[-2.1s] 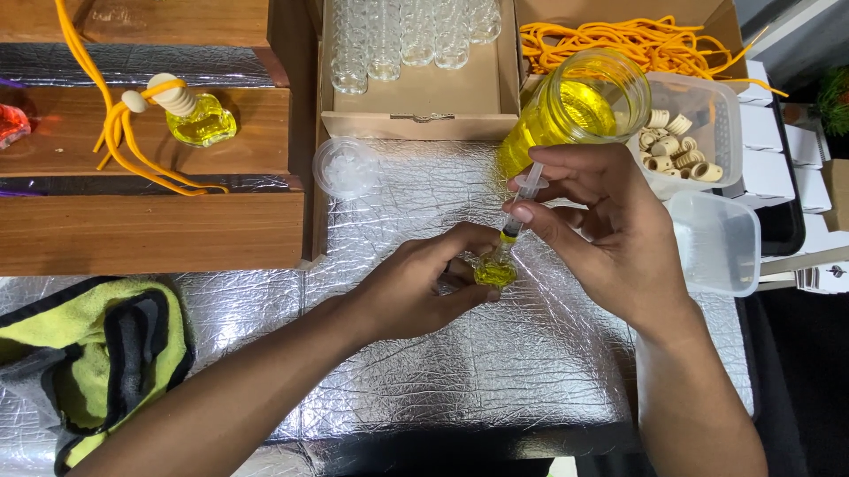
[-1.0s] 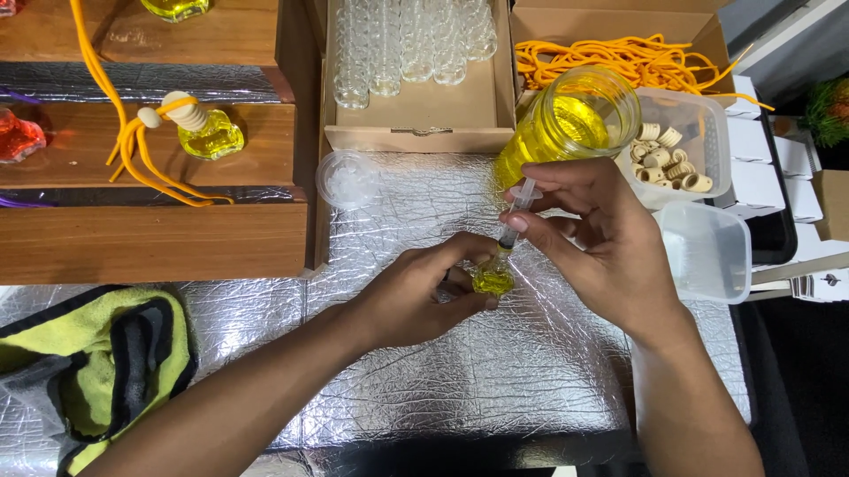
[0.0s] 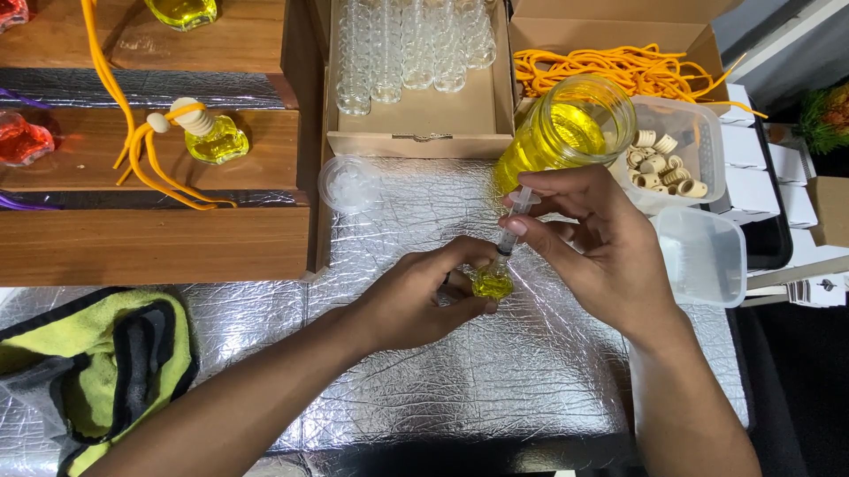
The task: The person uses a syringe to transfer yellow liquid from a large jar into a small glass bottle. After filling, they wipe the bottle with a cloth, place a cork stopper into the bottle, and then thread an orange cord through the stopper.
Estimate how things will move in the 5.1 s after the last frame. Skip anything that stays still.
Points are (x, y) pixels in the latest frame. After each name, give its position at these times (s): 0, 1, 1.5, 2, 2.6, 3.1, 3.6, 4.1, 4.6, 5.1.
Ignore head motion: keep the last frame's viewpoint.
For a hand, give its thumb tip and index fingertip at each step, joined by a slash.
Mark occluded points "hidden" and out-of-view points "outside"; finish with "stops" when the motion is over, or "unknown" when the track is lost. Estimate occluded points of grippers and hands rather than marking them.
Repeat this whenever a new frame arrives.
clear plastic syringe: (515, 221) (517, 225) (518, 224) (521, 214) (554, 185) (668, 114) (626, 133) (608, 138) stops
small glass bottle: (492, 282) (492, 282) (491, 282) (489, 273) (473, 242) (469, 235) stops
left hand: (489, 312)/(498, 257) (488, 311)/(497, 260) (490, 310)/(497, 260) (488, 302)/(494, 249) (476, 268)/(475, 216) (471, 263)/(473, 212) stops
right hand: (514, 233)/(528, 187) (513, 237)/(535, 191) (514, 237)/(537, 191) (516, 224)/(550, 184) (565, 180)/(595, 164) (687, 132)/(737, 104) (655, 136)/(658, 136) (643, 143)/(648, 153) (645, 149)/(628, 145) (640, 147)/(625, 138)

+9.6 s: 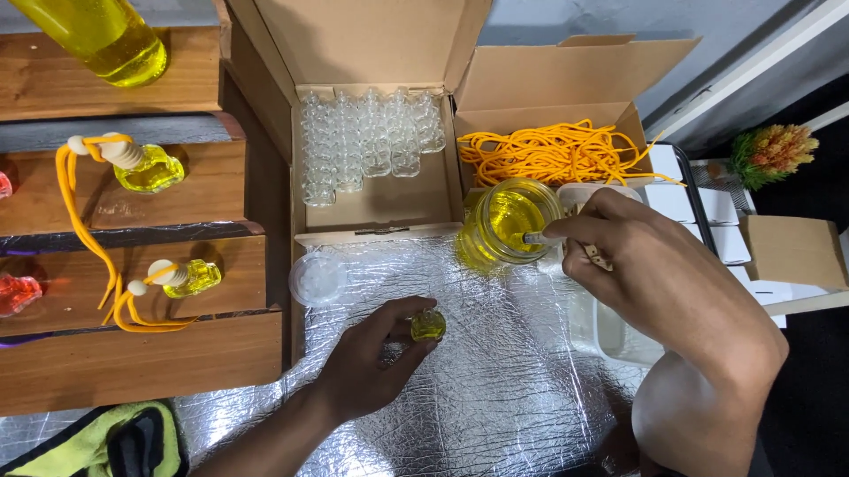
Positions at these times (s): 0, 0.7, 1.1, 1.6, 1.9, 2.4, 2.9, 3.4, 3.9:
clear plastic syringe: (549, 237) (546, 237) (547, 237) (546, 236) (547, 237) (558, 229) (562, 246) (538, 247) (573, 235)
right hand: (564, 260)/(543, 237) (565, 263)/(545, 233) (566, 267)/(548, 233) (569, 264)/(548, 231) (569, 268)/(548, 233) (584, 252)/(566, 225) (577, 258)/(577, 239) (544, 255)/(547, 222) (619, 230)/(632, 230)

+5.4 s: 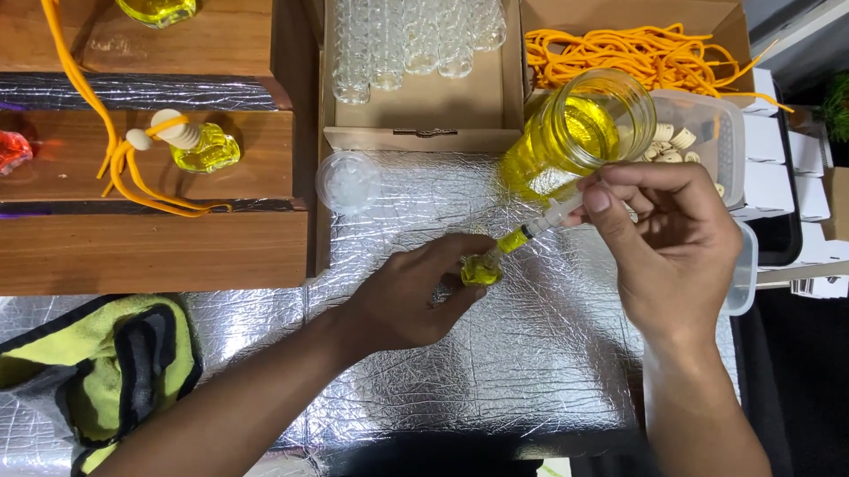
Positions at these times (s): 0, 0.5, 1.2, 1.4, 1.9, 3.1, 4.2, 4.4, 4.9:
small glass bottle: (480, 269) (490, 277) (494, 280) (495, 283) stops
left hand: (479, 294)/(491, 244) (486, 303)/(499, 251) (493, 307)/(505, 258) (494, 309)/(505, 256) (495, 311)/(506, 257) (493, 315)/(504, 258) stops
right hand: (588, 196)/(611, 179) (550, 240)/(578, 181) (539, 242)/(575, 156) (541, 245)/(578, 159) (545, 243)/(578, 160) (540, 242)/(570, 165) (538, 243)/(565, 169) stops

